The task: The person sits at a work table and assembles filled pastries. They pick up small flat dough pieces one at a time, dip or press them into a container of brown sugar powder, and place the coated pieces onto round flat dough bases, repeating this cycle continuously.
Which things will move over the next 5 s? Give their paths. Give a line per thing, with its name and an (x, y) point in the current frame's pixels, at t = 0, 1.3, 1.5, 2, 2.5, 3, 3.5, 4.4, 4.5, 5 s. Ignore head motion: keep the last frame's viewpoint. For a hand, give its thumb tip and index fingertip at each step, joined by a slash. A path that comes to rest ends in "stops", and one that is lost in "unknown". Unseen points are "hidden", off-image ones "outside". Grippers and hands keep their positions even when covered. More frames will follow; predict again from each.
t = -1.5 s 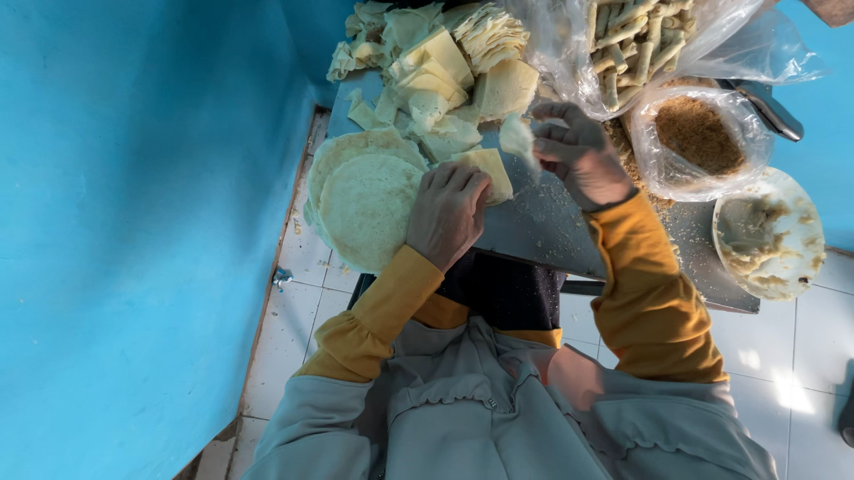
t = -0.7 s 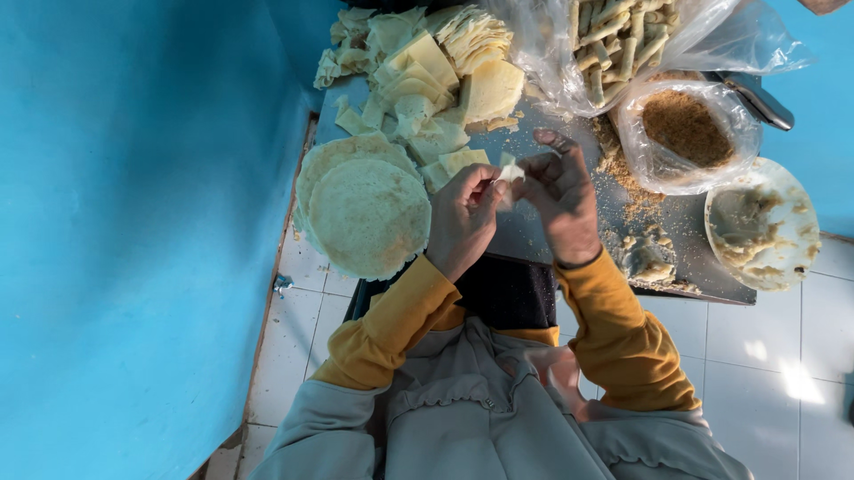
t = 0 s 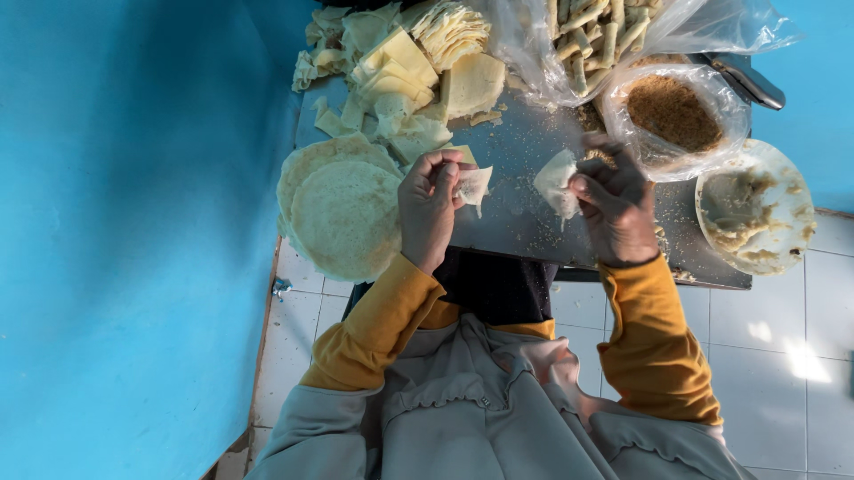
small thin pastry wrapper piece: (556, 183) (500, 186) (514, 190) (512, 213) (509, 222) (505, 208) (511, 233) (509, 230) stops
left hand: (454, 165)/(461, 157) (441, 145)/(456, 142) (508, 185)/(502, 187) (506, 199)/(510, 202) (503, 209)/(495, 221) (508, 202)/(514, 219) (503, 221)/(491, 215) (487, 214)/(494, 184) (488, 227)/(491, 198) (480, 248)/(488, 235)
right hand: (575, 179)/(587, 143) (506, 190)/(515, 130) (521, 195)/(539, 138) (529, 212)/(548, 155) (533, 216)/(543, 167) (528, 232)/(548, 174) (521, 227)/(533, 170) (537, 229)/(549, 181) (548, 225)/(559, 176) (572, 217)/(590, 159)

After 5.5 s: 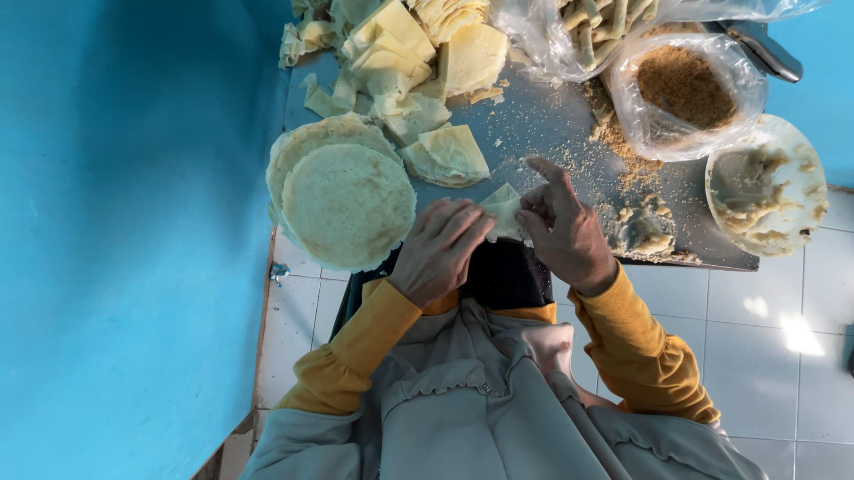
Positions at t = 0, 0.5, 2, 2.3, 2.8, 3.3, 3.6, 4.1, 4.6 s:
left hand: (476, 239)/(488, 217) (489, 249)/(510, 224) (495, 248)/(517, 223) (494, 249)/(515, 226) (474, 232)/(492, 205) (492, 236)/(499, 212) (491, 238)/(500, 218) (485, 242)/(506, 223) (471, 249)/(473, 241)
right hand: (522, 215)/(532, 160) (541, 217)/(546, 169) (434, 74)/(408, 19) (499, 90)/(488, 55) (469, 105)/(439, 76) (497, 111)/(496, 77) (518, 239)/(518, 197) (535, 247)/(549, 208) (445, 159)/(420, 118)

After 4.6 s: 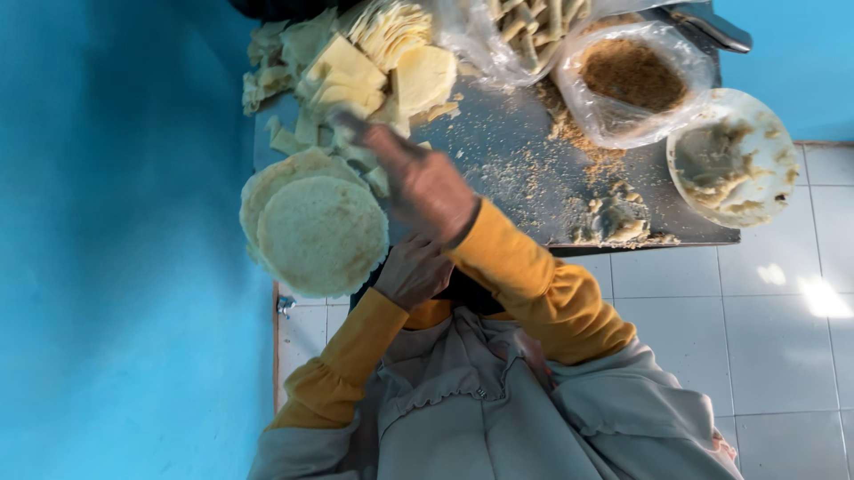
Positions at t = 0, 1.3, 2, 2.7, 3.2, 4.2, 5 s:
left hand: (456, 258)/(457, 249) (462, 254)/(480, 230) (464, 255)/(481, 228) (461, 255)/(477, 230) (459, 255)/(476, 233) (456, 235)/(441, 222) (452, 226)/(445, 225)
right hand: (406, 178)/(370, 145) (515, 220)/(486, 200) (499, 216)/(472, 201) (533, 222)/(502, 206) (671, 85)/(650, 83) (606, 133)/(618, 98) (511, 216)/(513, 194)

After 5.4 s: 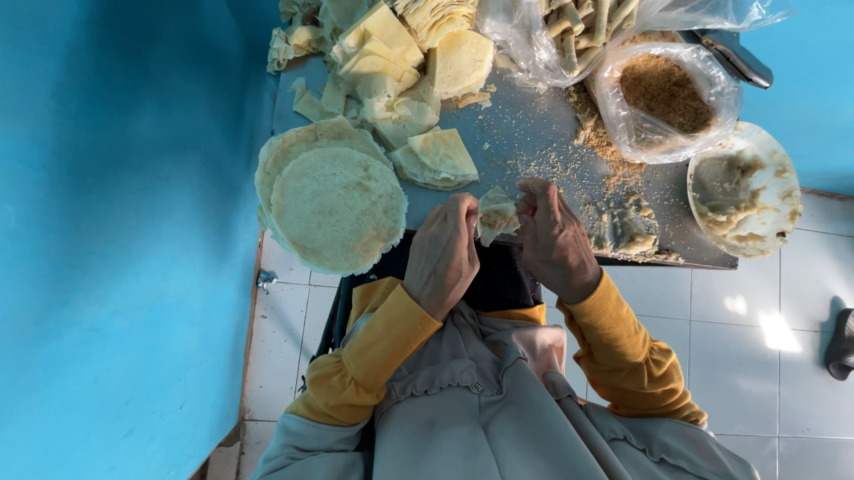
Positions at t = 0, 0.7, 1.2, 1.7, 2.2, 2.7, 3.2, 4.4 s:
small thin pastry wrapper piece: (496, 216) (495, 213) (496, 213) (497, 211) (496, 211) (494, 201) (492, 207) (496, 198)
left hand: (474, 218)/(473, 209) (470, 238)/(483, 213) (475, 242)/(488, 214) (472, 243)/(488, 217) (488, 236)/(488, 222) (481, 228)/(490, 215) (483, 207)/(482, 202) (479, 218)/(483, 202)
right hand: (529, 215)/(526, 186) (525, 214)/(521, 186) (532, 217)/(526, 185) (521, 203)/(517, 173) (523, 217)/(517, 187) (507, 209)/(516, 164) (508, 205)/(522, 153) (506, 208)/(512, 160)

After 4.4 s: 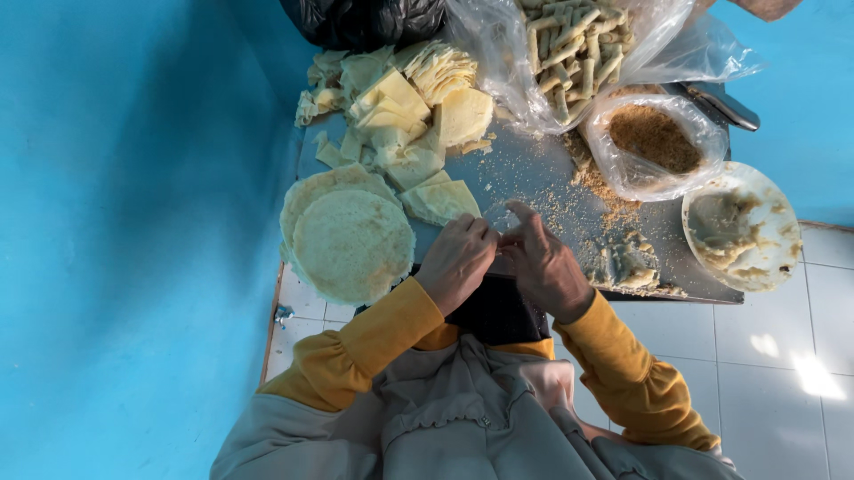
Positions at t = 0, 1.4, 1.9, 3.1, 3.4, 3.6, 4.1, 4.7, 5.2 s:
small thin pastry wrapper piece: hidden (452, 203) (442, 193) (504, 252) stops
left hand: (485, 255)/(489, 240) (416, 209)/(422, 162) (438, 210)/(432, 168) (483, 278)/(489, 263) stops
right hand: (510, 245)/(513, 201) (556, 135)/(548, 88) (452, 215)/(458, 156) (547, 249)/(524, 225) (571, 250)/(537, 231) (648, 279)/(611, 247) (634, 302)/(616, 263) (512, 263)/(495, 238) (545, 242)/(510, 231)

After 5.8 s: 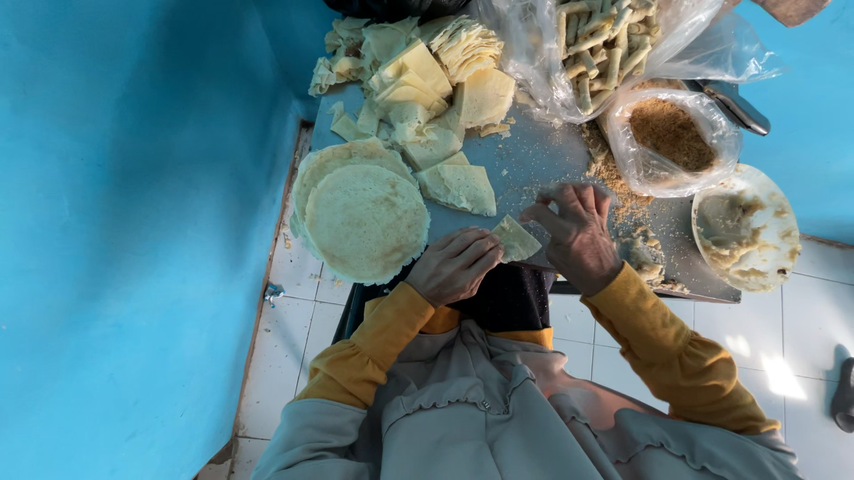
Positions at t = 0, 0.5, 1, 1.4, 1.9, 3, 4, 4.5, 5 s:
right hand: (526, 243)/(520, 218) (523, 255)/(514, 215) (510, 235)/(505, 229) (519, 245)/(506, 218) (526, 247)/(502, 215) (667, 151)/(662, 133) (522, 263)/(516, 242) (532, 253)/(528, 239) (538, 250)/(533, 238)

